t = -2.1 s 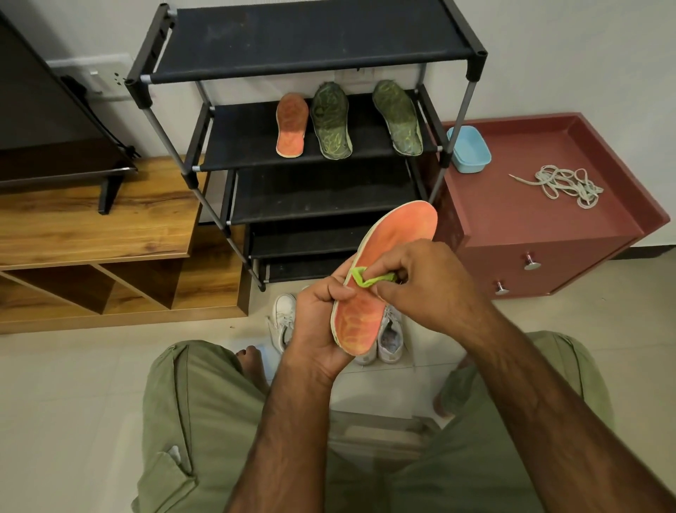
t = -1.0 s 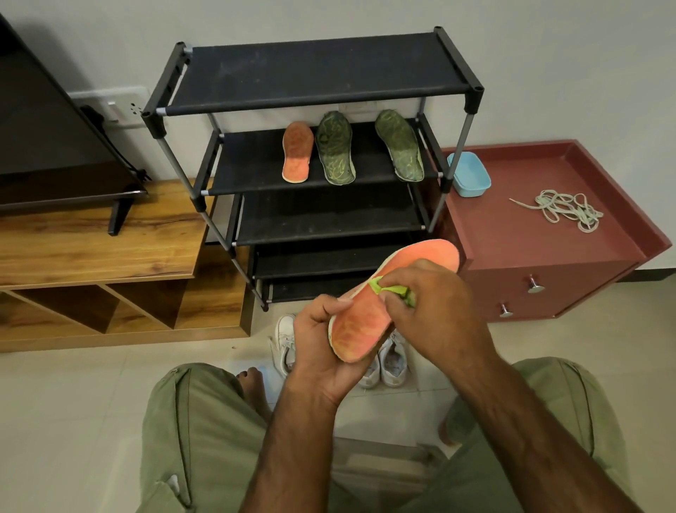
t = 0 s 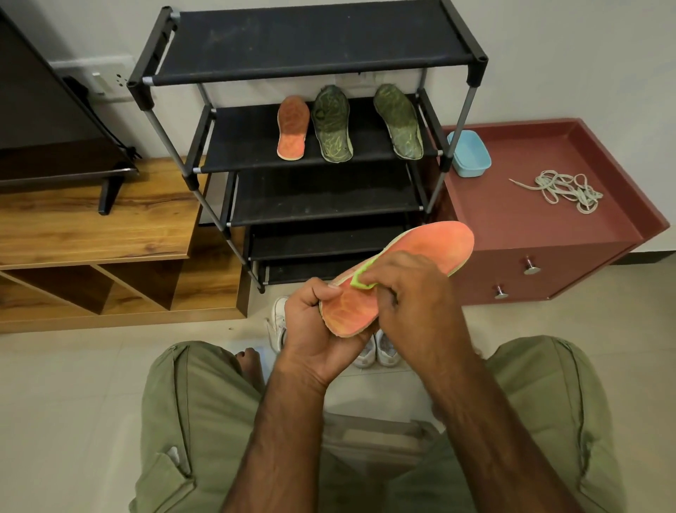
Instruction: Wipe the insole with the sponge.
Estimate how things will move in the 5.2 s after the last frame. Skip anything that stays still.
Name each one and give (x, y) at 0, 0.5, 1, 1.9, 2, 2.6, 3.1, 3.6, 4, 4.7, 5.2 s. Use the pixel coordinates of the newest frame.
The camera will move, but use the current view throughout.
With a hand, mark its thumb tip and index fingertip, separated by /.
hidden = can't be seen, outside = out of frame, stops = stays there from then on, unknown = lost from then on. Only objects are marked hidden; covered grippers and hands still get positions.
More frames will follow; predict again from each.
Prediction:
orange insole: (389, 270) (381, 284) (390, 266) (386, 266) (381, 275) (377, 281) (370, 276) (379, 263) (374, 265) (344, 250) (331, 251)
thin lime-green sponge: (362, 279) (376, 272) (353, 284) (347, 281) (363, 271) (374, 271) (381, 265) (385, 244) (382, 250) (367, 255) (358, 275)
left hand: (343, 291)/(381, 274) (340, 294)/(379, 274) (344, 289)/(377, 279) (342, 282)/(371, 277) (344, 282)/(374, 275) (340, 284)/(370, 273) (336, 287)/(364, 265) (360, 288)/(369, 269) (364, 296)/(366, 270) (349, 262)/(366, 250) (334, 259)/(360, 249)
right hand: (382, 286)/(360, 282) (396, 276)/(374, 272) (373, 288)/(349, 288) (368, 288)/(345, 284) (383, 279)/(361, 272) (390, 280)/(367, 272) (368, 276)/(371, 272) (384, 256)/(377, 219) (385, 258)/(375, 243) (373, 258)/(359, 244) (357, 274)/(349, 263)

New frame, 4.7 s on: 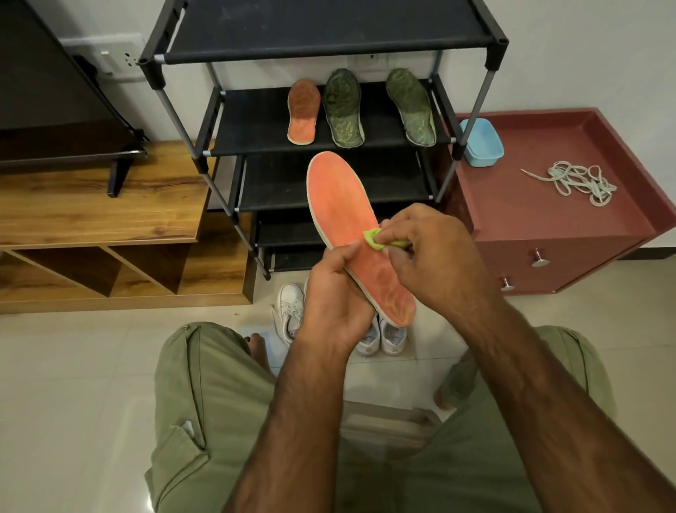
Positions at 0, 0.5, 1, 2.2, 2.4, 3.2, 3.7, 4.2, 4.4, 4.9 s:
orange insole: (357, 235) (343, 235) (340, 235) (311, 251) (311, 249) (309, 254) stops
thin lime-green sponge: (380, 240) (370, 259) (368, 263) (403, 229) (388, 226) (404, 220) (379, 232) (387, 227) stops
left hand: (362, 246)/(379, 235) (346, 244)/(372, 235) (342, 246)/(367, 235) (350, 237)/(363, 224) (360, 237)/(375, 222) (355, 236)/(367, 222) (350, 238)/(363, 223) stops
right hand: (386, 243)/(372, 229) (370, 259)/(361, 248) (364, 265)/(356, 253) (400, 231)/(397, 212) (386, 228)/(382, 212) (402, 220)/(398, 207) (382, 233)/(376, 221) (390, 229)/(383, 216) (395, 225)/(388, 212) (389, 225)/(385, 214)

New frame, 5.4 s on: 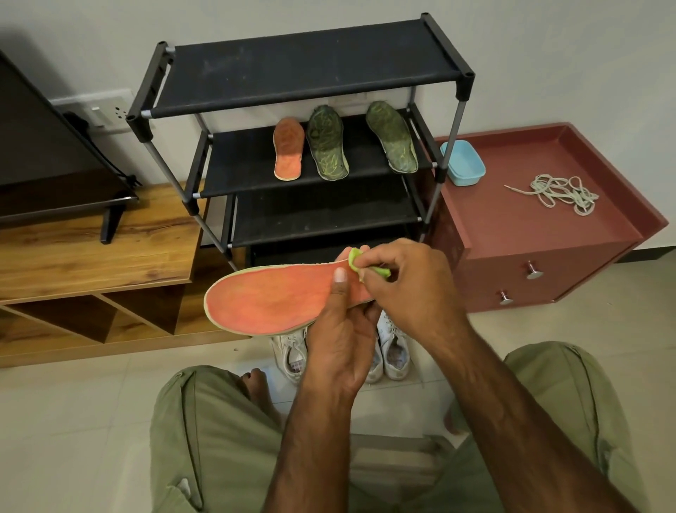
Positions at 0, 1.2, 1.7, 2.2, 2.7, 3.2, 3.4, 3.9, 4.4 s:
orange insole: (298, 294) (291, 282) (292, 286) (294, 280) (297, 281) (291, 285) (298, 276) (342, 279) (376, 298)
thin lime-green sponge: (362, 263) (385, 260) (383, 268) (359, 283) (375, 272) (380, 275) (393, 267) (370, 312) (376, 221)
left hand: (343, 274)/(356, 258) (348, 275)/(357, 263) (333, 275)/(354, 264) (336, 273)/(362, 265) (337, 276)/(357, 268) (332, 279)/(349, 270) (342, 274)/(355, 267) (320, 263)/(375, 274) (352, 263)/(420, 292)
right hand: (364, 266)/(357, 255) (385, 264)/(382, 243) (388, 270)/(374, 254) (369, 286)/(351, 279) (383, 274)/(367, 266) (390, 283)/(374, 271) (384, 274)/(376, 256) (365, 322)/(352, 306) (373, 223)/(363, 213)

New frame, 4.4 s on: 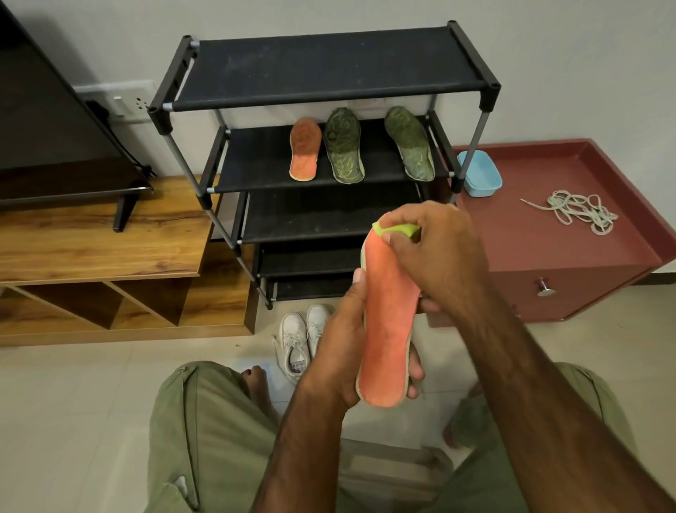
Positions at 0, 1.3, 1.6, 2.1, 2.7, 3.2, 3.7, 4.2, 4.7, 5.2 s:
orange insole: (389, 309) (266, 161) (266, 160) (262, 151) stops
orange insole: (304, 149) (304, 149) (304, 149) (304, 149) (304, 149) (304, 149) (304, 149) (308, 147) (338, 193) (349, 280)
thin lime-green sponge: (393, 230) (272, 140) (283, 133) (336, 187) (376, 269) (375, 273) (380, 268) (390, 273) (380, 268) (388, 311)
left hand: (366, 271)/(434, 305) (264, 155)/(255, 157) (254, 155)/(246, 155) (331, 196)/(336, 181) (367, 265)/(363, 254) (367, 272)/(359, 253) (306, 170)/(304, 171) (300, 162)/(291, 162) (338, 236)/(343, 233) (298, 230)/(340, 233)
right hand: (390, 231)/(380, 221) (266, 147)/(268, 139) (274, 132)/(278, 133) (343, 190)/(344, 185) (394, 258)/(389, 261) (379, 264)/(382, 240) (385, 271)/(389, 264) (392, 271)/(386, 254) (386, 246)/(374, 246) (369, 277)/(358, 276)

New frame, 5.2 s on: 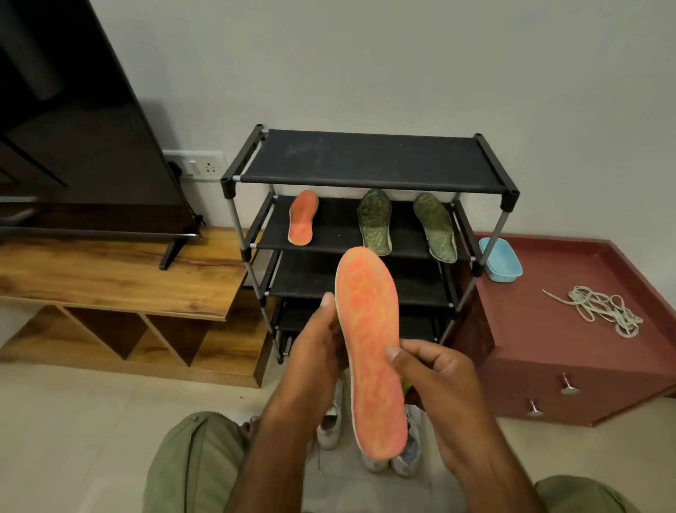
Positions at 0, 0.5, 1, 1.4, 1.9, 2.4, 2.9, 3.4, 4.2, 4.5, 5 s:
orange insole: (372, 349) (387, 386) (414, 420) (413, 427) (420, 419) (422, 421) (423, 423) (422, 420) (415, 419) stops
thin lime-green sponge: (406, 385) (468, 347) (435, 319) (434, 326) (433, 312) (418, 309) (403, 311) (414, 303) (422, 305) (416, 309) (425, 304)
left hand: (333, 297)/(368, 304) (361, 321)/(419, 332) (401, 339)/(437, 342) (404, 355)/(431, 345) (398, 328)/(440, 338) (404, 325)/(440, 339) (402, 331)/(439, 340) (400, 324)/(429, 333) (399, 323)/(438, 341) (397, 328)/(441, 342) (399, 324)/(431, 337)
right hand: (391, 349)/(381, 346) (472, 331)/(468, 318) (425, 321)/(423, 306) (421, 330)/(427, 304) (433, 312)/(432, 300) (425, 310)/(420, 299) (411, 315)/(408, 304) (417, 307)/(413, 299) (420, 307)/(418, 300) (413, 309)/(414, 304) (425, 305)/(423, 300)

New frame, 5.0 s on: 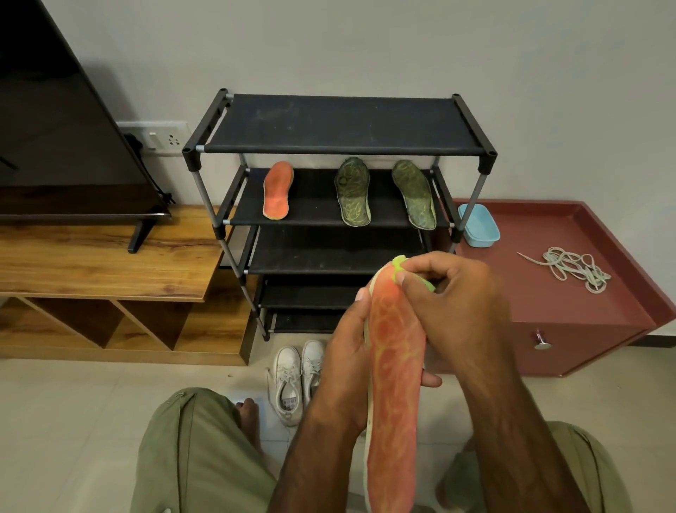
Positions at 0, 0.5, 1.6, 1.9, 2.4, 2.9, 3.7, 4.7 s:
thin lime-green sponge: (402, 270) (403, 270) (413, 282) (418, 291) (427, 281) (409, 283) (412, 286) (396, 297)
left hand: (376, 291)/(410, 303) (373, 296)/(425, 305) (383, 291)/(435, 310) (382, 291)/(432, 312) (378, 293)/(432, 320) (377, 312)/(417, 354) (381, 312)/(430, 345) (378, 308)/(426, 320)
right hand: (402, 271)/(400, 266) (400, 273)/(399, 269) (411, 276)/(406, 272) (416, 287)/(410, 283) (442, 277)/(440, 268) (412, 291)/(407, 266) (412, 284)/(411, 274) (400, 296)/(398, 285)

